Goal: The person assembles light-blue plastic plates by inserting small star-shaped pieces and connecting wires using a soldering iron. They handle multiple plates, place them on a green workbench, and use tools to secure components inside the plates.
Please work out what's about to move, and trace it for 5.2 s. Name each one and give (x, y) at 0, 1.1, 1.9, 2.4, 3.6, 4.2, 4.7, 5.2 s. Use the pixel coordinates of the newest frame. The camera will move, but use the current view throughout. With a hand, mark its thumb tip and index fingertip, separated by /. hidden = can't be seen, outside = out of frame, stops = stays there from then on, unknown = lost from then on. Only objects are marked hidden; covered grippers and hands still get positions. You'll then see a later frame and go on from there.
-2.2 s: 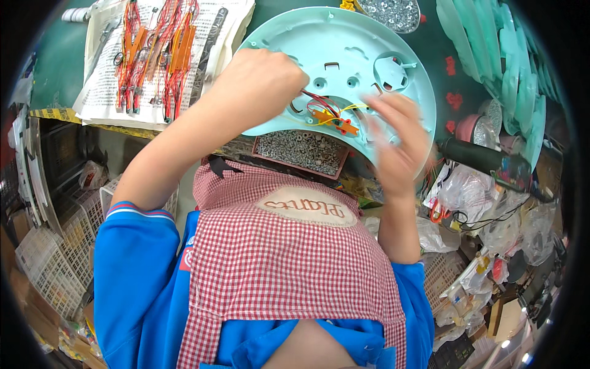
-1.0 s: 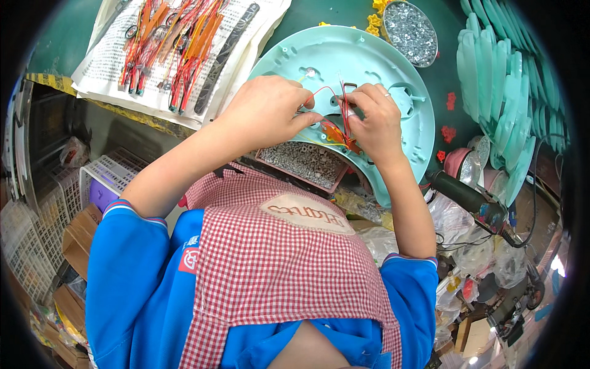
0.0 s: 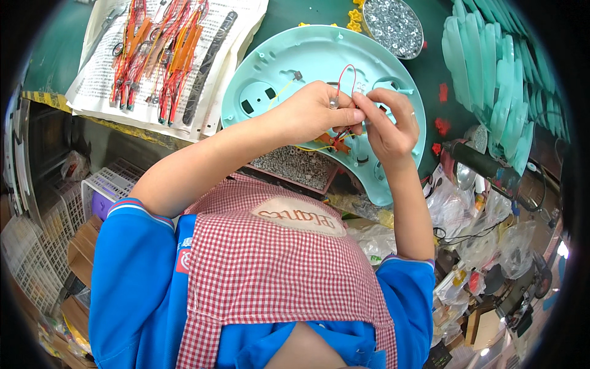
light-blue crescent plastic plate: (334, 81) (334, 81) (337, 98) hidden outside stops
light-blue crescent plastic plate: hidden hidden (464, 59) (466, 53) (429, 71) (338, 97) stops
yellow plastic star: hidden hidden hidden hidden hidden (319, 117) (310, 135) (318, 135)
red plastic star: hidden hidden hidden hidden hidden (454, 132) (443, 125) (435, 121)
left hand: (367, 115)/(359, 132) (329, 160)/(341, 104) (260, 151)/(264, 134) outside outside (312, 120)/(323, 113) (307, 131)/(309, 126) (303, 147)/(312, 137)
right hand: (364, 105)/(359, 94) (371, 120)/(370, 114) (457, 88)/(472, 80) (464, 110)/(476, 105) (482, 225)/(513, 224) (403, 176)/(418, 154) (437, 123)/(436, 119) (434, 122)/(438, 114)

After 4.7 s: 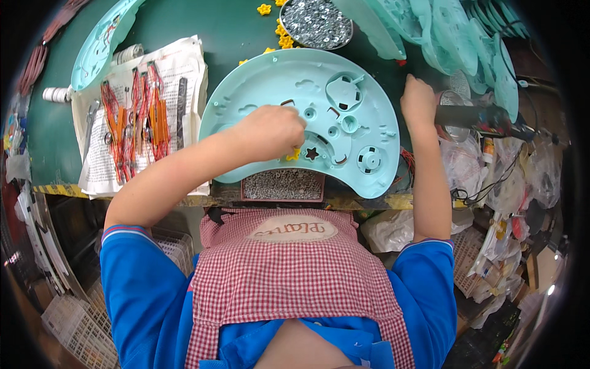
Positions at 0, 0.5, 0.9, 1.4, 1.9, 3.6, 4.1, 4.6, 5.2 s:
black electric screwdriver: (470, 117) (470, 117) (470, 117) (470, 117) (470, 117) (470, 117) (470, 117) (470, 117) (375, 204)
orange circuit board with wires and speaker: hidden hidden hidden hidden hidden hidden hidden (207, 77) (293, 135)
red plastic star: (410, 89) (403, 88) (316, 148) stops
left hand: (287, 151)/(287, 146) (284, 167)/(289, 155) (295, 186)/(298, 181) (290, 184)/(297, 179) (297, 139)/(296, 137) unknown
right hand: (410, 89)/(408, 85) (404, 90)/(405, 80) (326, 150)/(317, 144) (309, 194)/(308, 187) (308, 191)/(309, 185) (325, 145)/(326, 141) (358, 129)/(362, 117) (472, 141)/(473, 123) (334, 202)/(366, 140)

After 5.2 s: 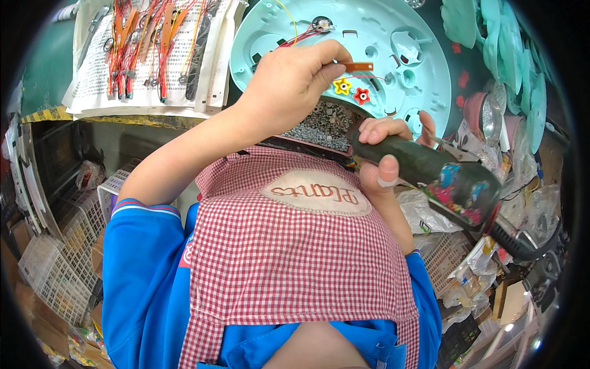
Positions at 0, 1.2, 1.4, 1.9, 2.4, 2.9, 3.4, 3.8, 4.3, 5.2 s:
black electric screwdriver: (426, 173) (486, 180) (490, 179) (487, 169) (478, 160) (476, 152) (468, 186) (474, 190) (492, 176) (470, 140)
orange circuit board with wires and speaker: (352, 67) (326, 49) (364, 90) (367, 98) (363, 99) (364, 99) (352, 92) stops
left hand: (340, 65)/(342, 61) (353, 58)/(363, 48) (360, 94)/(362, 85) (364, 100)/(364, 92) (355, 96)/(356, 93) (358, 99)/(358, 92) (343, 146)/(346, 136) (344, 145)/(348, 134) (350, 72)/(343, 64) (334, 77)/(336, 75)
right hand: (388, 158)/(427, 103) (485, 220)/(511, 132) (490, 214)/(514, 131) (488, 192)/(509, 116) (462, 150)/(485, 93) (465, 177)/(482, 96) (455, 223)/(480, 121) (467, 244)/(499, 132) (492, 216)/(514, 125) (445, 132)/(470, 62)

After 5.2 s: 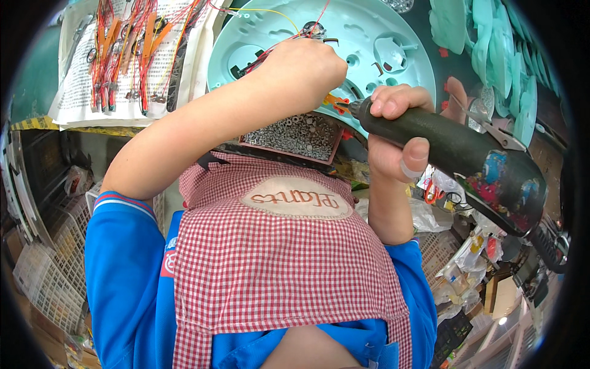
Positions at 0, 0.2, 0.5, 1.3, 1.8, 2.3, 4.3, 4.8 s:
black electric screwdriver: (452, 152) (444, 144) (442, 184) (459, 180) (455, 126) (437, 112) (512, 120) (494, 163)
orange circuit board with wires and speaker: (332, 100) (330, 99) (334, 102) (331, 100) (321, 96) (320, 98) (348, 110) (345, 103)
left hand: (315, 86)/(317, 83) (316, 85)/(314, 85) (318, 94)/(317, 90) (315, 139)/(314, 135) (307, 113)/(304, 88) (304, 113)/(307, 88) (382, 104)/(391, 95) (380, 87)/(384, 81)
right hand: (423, 151)/(456, 72) (391, 136)/(436, 63) (409, 213)/(436, 106) (453, 240)/(482, 111) (443, 173)/(452, 44) (384, 118)/(409, 29) (522, 126)/(531, 89) (493, 178)/(510, 126)

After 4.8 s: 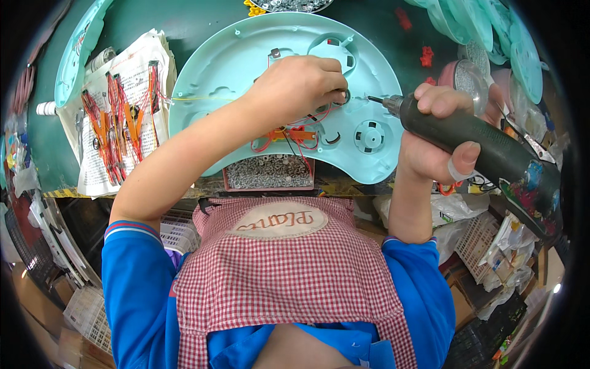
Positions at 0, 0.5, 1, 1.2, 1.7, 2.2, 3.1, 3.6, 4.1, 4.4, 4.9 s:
black electric screwdriver: (479, 148) (479, 138) (482, 141) (478, 139) (475, 136) (464, 120) (469, 136) (470, 131) (443, 104) (449, 80) (448, 87)
left hand: (337, 97)/(339, 89) (350, 93)/(357, 80) (349, 97)/(362, 90) (345, 98)/(363, 90) (336, 99)/(348, 79) (333, 102)/(338, 85) (328, 98)/(345, 86) (322, 98)/(345, 89) (305, 98)/(311, 92) (306, 96)/(319, 86) (307, 100)/(326, 87)
right hand: (479, 171)/(492, 85) (480, 169)/(490, 79) (484, 187)/(501, 82) (481, 186)/(499, 73) (470, 156)/(479, 63) (444, 129)/(452, 49) (475, 184)/(485, 58) (474, 185)/(481, 53) (386, 105)/(403, 28) (409, 91)/(405, 2) (392, 93)/(400, 14)

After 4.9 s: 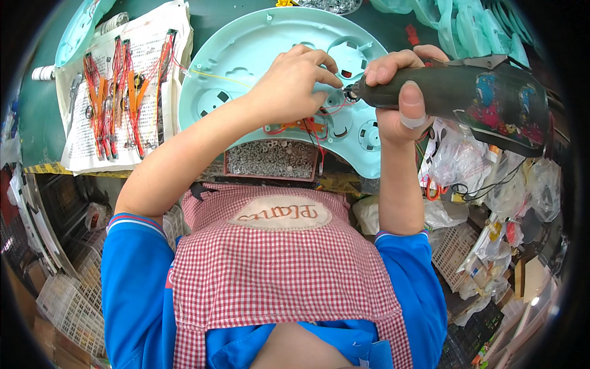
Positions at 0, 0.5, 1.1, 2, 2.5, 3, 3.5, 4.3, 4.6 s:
black electric screwdriver: (456, 94) (490, 154) (468, 107) stops
orange circuit board with wires and speaker: (301, 124) (296, 123) (285, 125) (283, 123) (284, 124) (287, 122) (291, 122) (295, 123) (301, 127)
left hand: (318, 94)/(337, 84) (261, 94)/(257, 86) (173, 76)/(171, 71) (176, 99)/(180, 87) (175, 102)/(177, 94) (255, 122)/(253, 115) (249, 111)/(257, 102) (292, 141)/(286, 92) (303, 139)/(302, 81)
right hand: (413, 92)/(422, 30) (488, 138)/(495, 127) (340, 130)/(339, 121) (293, 84)/(285, 80) (317, 78)/(303, 70) (322, 77)/(306, 64) (323, 116)/(311, 111) (344, 106)/(337, 96) (344, 107)/(335, 95)

